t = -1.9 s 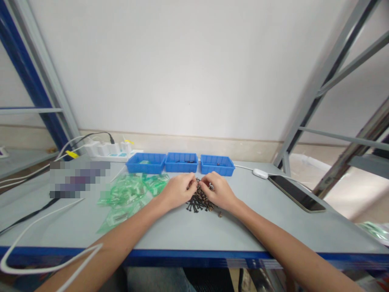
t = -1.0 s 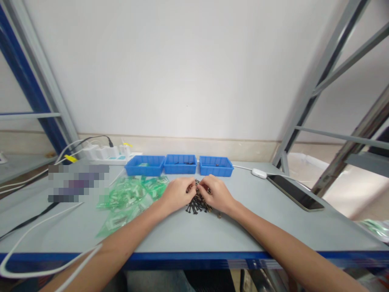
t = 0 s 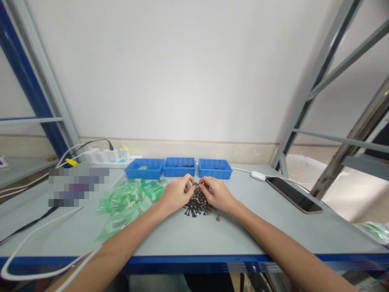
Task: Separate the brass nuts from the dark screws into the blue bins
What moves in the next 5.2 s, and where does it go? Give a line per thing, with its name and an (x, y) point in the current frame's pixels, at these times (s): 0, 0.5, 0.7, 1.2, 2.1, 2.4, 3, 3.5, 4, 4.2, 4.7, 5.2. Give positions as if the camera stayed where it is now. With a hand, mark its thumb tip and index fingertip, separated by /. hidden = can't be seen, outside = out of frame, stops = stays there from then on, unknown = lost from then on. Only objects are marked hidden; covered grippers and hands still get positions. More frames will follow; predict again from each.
left hand: (194, 187)/(194, 185) (192, 188)/(192, 189) (192, 187)/(192, 190) (194, 189)/(194, 192) (194, 188)/(195, 188) (193, 186)/(193, 188) (186, 177)/(186, 178) (180, 171)/(181, 171) (197, 187)/(198, 187) (196, 187)/(199, 187) (194, 186)/(198, 186) (196, 184)/(201, 173)

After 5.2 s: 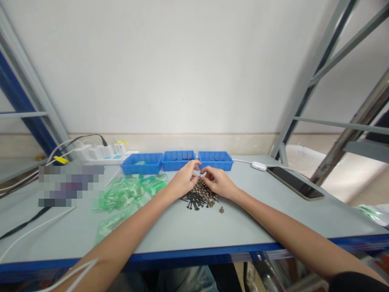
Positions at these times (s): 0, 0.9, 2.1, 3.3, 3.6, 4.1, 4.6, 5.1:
left hand: (197, 177)/(201, 165) (196, 177)/(197, 177) (200, 177)/(199, 178) (199, 179)/(200, 177) (199, 177)/(199, 179) (200, 176)/(199, 177) (198, 174)/(197, 179) (196, 172)/(194, 178)
right hand: (204, 179)/(200, 176) (204, 175)/(203, 177) (203, 174)/(203, 179) (204, 177)/(202, 179) (203, 176)/(202, 181) (203, 175)/(202, 178) (202, 177)/(201, 170) (207, 171)/(205, 172)

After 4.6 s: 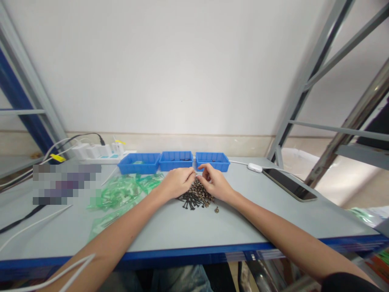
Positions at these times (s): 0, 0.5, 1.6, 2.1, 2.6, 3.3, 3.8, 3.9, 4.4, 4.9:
left hand: (194, 174)/(193, 179) (192, 172)/(190, 178) (181, 179)/(184, 179) (179, 179)/(179, 180) (190, 181)/(191, 181) (192, 179)/(190, 184) (194, 179)/(190, 184) (194, 179)/(190, 184) (192, 178)/(189, 183) (194, 178)/(192, 180)
right hand: (199, 177)/(197, 171) (204, 171)/(202, 172) (200, 174)/(200, 176) (200, 176)/(200, 179) (197, 180)/(196, 183) (197, 181)/(197, 178) (199, 176)/(198, 180) (199, 176)/(199, 181) (197, 178)/(198, 180) (200, 175)/(200, 181)

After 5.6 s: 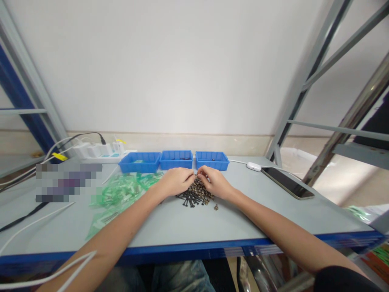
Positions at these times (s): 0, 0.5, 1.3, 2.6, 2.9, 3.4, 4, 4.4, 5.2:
left hand: (194, 177)/(191, 181) (193, 177)/(189, 182) (193, 175)/(191, 179) (166, 153)/(167, 153) (181, 178)/(181, 180) (184, 181)/(181, 184) (196, 171)/(196, 174) (194, 176)/(193, 179) (191, 172)/(193, 174)

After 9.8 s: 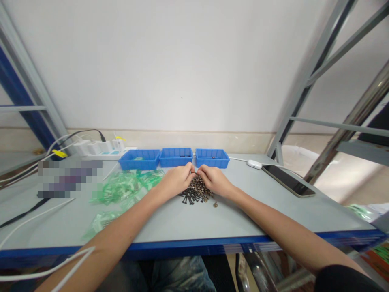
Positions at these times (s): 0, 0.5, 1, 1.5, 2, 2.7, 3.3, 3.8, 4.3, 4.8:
left hand: (194, 174)/(193, 174) (194, 173)/(194, 174) (195, 173)/(195, 170) (194, 169)/(194, 172) (193, 170)/(196, 166) (179, 158)/(180, 158) (166, 154)/(168, 153) (172, 173)/(167, 173) (174, 176)/(173, 179) (192, 175)/(191, 178)
right hand: (198, 172)/(198, 177) (199, 171)/(197, 170) (200, 170)/(199, 173) (199, 173)/(198, 168) (200, 171)/(198, 173) (200, 169)/(197, 170) (197, 171)/(195, 172) stops

